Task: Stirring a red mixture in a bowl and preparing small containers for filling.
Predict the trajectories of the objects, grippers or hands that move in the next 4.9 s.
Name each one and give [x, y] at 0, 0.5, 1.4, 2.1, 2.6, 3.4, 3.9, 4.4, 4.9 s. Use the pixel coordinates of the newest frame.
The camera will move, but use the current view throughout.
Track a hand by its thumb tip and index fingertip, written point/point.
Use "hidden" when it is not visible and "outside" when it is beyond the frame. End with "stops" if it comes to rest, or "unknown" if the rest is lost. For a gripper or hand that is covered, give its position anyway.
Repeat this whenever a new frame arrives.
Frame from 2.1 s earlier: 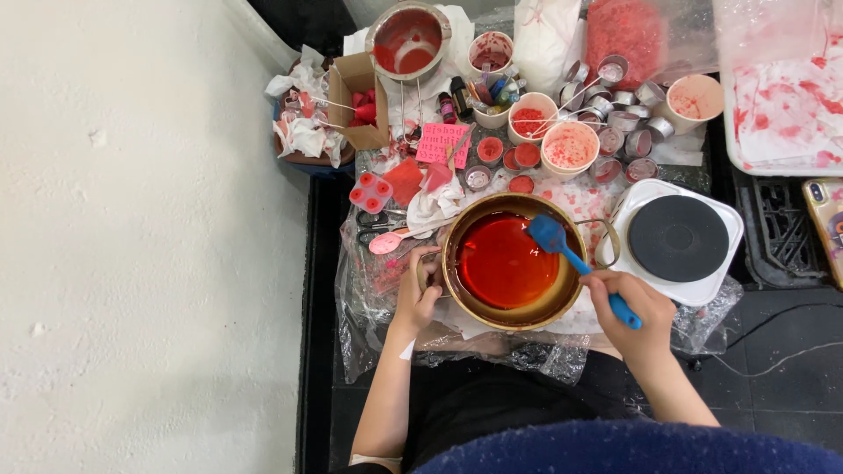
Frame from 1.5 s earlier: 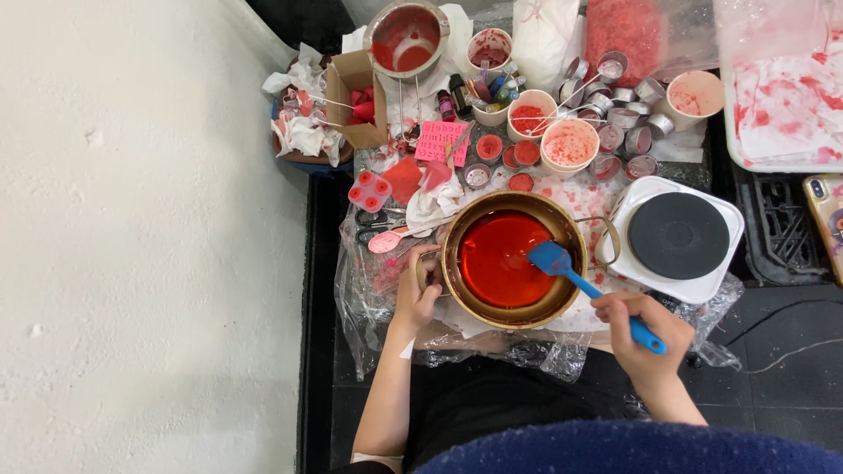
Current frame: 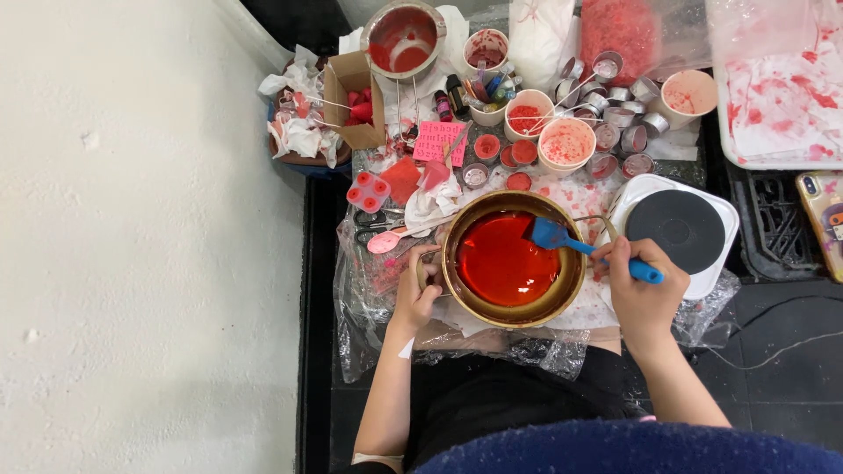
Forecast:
blue silicone spatula: [593, 250] [585, 228] [528, 288] [564, 265] [536, 289] [544, 300] [578, 271] [562, 290] [604, 270]
right hand: [617, 238]/[608, 256] [604, 210]/[600, 227] [536, 304]/[538, 300] [577, 290]/[582, 278] [552, 325]/[565, 324] [574, 302]/[576, 319] [607, 273]/[597, 295] [590, 294]/[579, 303] [605, 274]/[623, 266]

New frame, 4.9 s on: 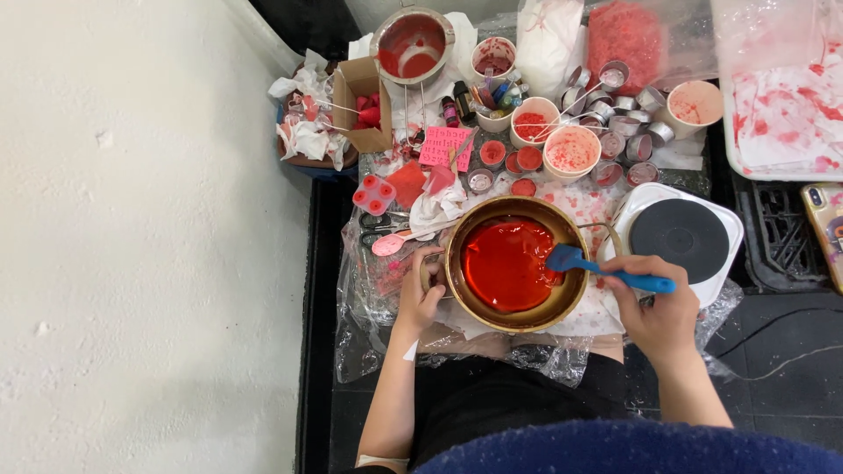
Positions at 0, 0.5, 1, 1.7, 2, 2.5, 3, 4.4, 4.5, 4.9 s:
blue silicone spatula: [606, 271] [577, 230] [555, 217] [539, 204] [522, 214] [554, 209] [522, 201] [563, 293] [579, 280] [569, 275]
right hand: [607, 274]/[625, 267] [579, 215]/[605, 221] [560, 222]/[574, 211] [551, 207]/[558, 197] [533, 215]/[539, 204] [565, 207]/[577, 199] [530, 198]/[537, 188] [584, 281]/[569, 294] [612, 266]/[592, 281] [580, 284]/[567, 282]

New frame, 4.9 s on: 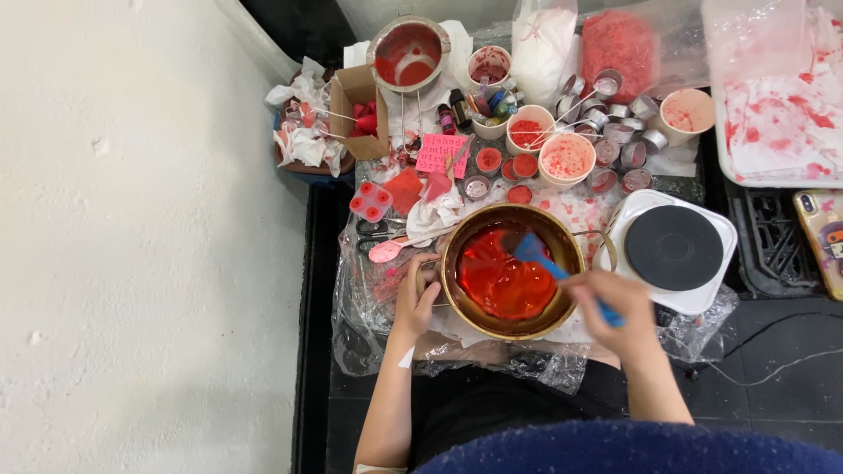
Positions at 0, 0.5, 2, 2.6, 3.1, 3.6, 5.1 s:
blue silicone spatula: [566, 279] [557, 304] [584, 302] [556, 314] [574, 281] [554, 306] [576, 278]
right hand: [577, 288]/[565, 287] [581, 295]/[562, 309] [618, 288]/[600, 304] [581, 318]/[572, 327] [594, 282]/[577, 289] [573, 308]/[561, 314] [590, 283]/[577, 282]

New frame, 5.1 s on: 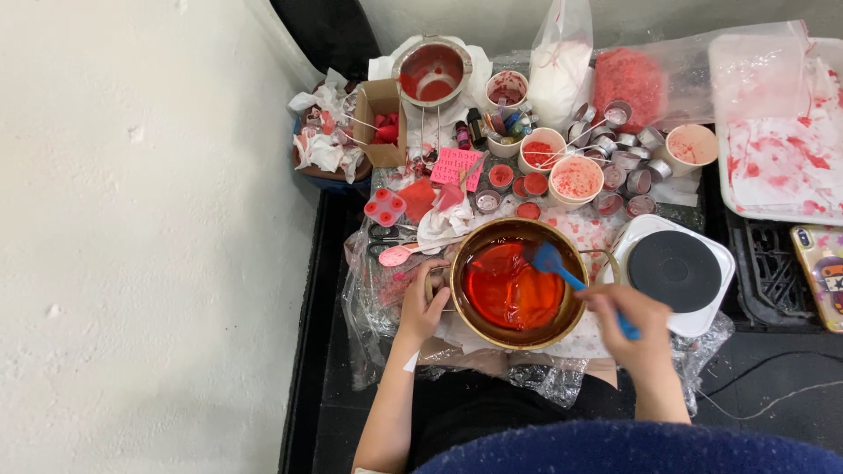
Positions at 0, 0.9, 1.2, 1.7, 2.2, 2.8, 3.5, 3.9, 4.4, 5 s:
blue silicone spatula: [584, 290] [572, 327] [569, 315] [590, 319] [568, 311] [562, 311] [557, 315] [557, 313] [558, 314] [551, 313]
tealight tin with red wax: [535, 183] [535, 183] [535, 183] [535, 183] [535, 183] [535, 183] [535, 183] [535, 183] [539, 186] [495, 174]
left hand: [448, 288]/[444, 265] [447, 289]/[444, 265] [448, 288]/[444, 265] [441, 245]/[437, 233] [501, 195]/[503, 159] [486, 185]/[483, 175] [504, 176]/[500, 163] [502, 190]/[508, 176] [534, 200]/[527, 179] [497, 192]/[483, 167]
right hand: [597, 295]/[584, 294] [600, 316]/[588, 333] [583, 323]/[575, 323] [628, 304]/[605, 326] [581, 320]/[578, 323] [574, 322]/[574, 325] [571, 328]/[571, 329] [569, 331]/[570, 329] [569, 331]/[568, 327] [561, 330]/[564, 329]

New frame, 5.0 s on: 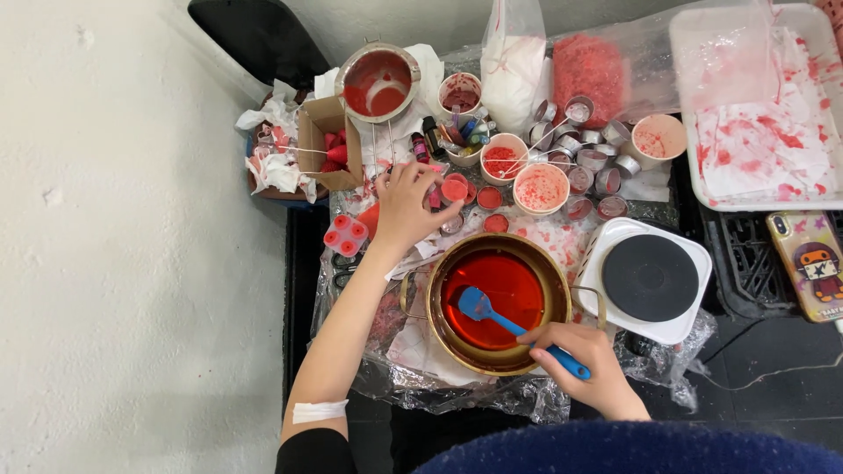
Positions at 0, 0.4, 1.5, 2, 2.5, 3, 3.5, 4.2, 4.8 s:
blue silicone spatula: [523, 334] [523, 335] [521, 335] [521, 335] [523, 333] [517, 334] [518, 314] [512, 305] [512, 305]
tealight tin with red wax: [454, 188] [483, 189] [484, 191] [480, 190] [487, 189] [481, 189] [491, 200] [505, 260] [495, 269]
left hand: [458, 208]/[440, 184] [480, 205]/[474, 175] [478, 208]/[481, 181] [474, 202]/[471, 185] [476, 200]/[476, 195] [488, 208]/[477, 177] [494, 219]/[487, 176] [495, 285]/[508, 243] [488, 293]/[500, 257]
right hand: [534, 352]/[538, 350] [530, 355]/[536, 353] [528, 353]/[533, 351] [530, 352]/[534, 351] [530, 349]/[534, 350] [535, 367]/[525, 335] [531, 349]/[526, 329] [534, 288]/[531, 262] [529, 284]/[525, 286]

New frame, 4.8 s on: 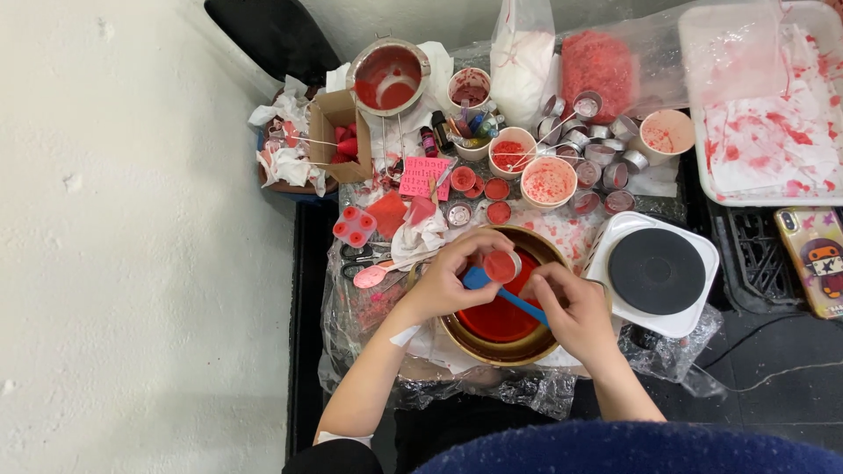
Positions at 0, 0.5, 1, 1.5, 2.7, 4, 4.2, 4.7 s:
tealight tin with red wax: [502, 265] [501, 267] [480, 262] [390, 208] hidden [485, 272] [485, 275] [507, 296]
thin metal pick tool: hidden hidden hidden hidden [377, 266] [506, 272] [505, 275] [508, 262]
left hand: [495, 288]/[508, 252] [496, 292]/[505, 248] [485, 286]/[476, 247] [400, 215]/[390, 201] [383, 283]/[379, 278] [499, 288]/[493, 251] [498, 286]/[492, 256] [510, 301]/[506, 273]
right hand: [536, 281]/[531, 283] [523, 290]/[529, 286] [515, 286]/[519, 294] [505, 300]/[512, 293] [503, 308]/[502, 297] [512, 282]/[512, 271] [514, 281]/[513, 272] [524, 271]/[518, 264]

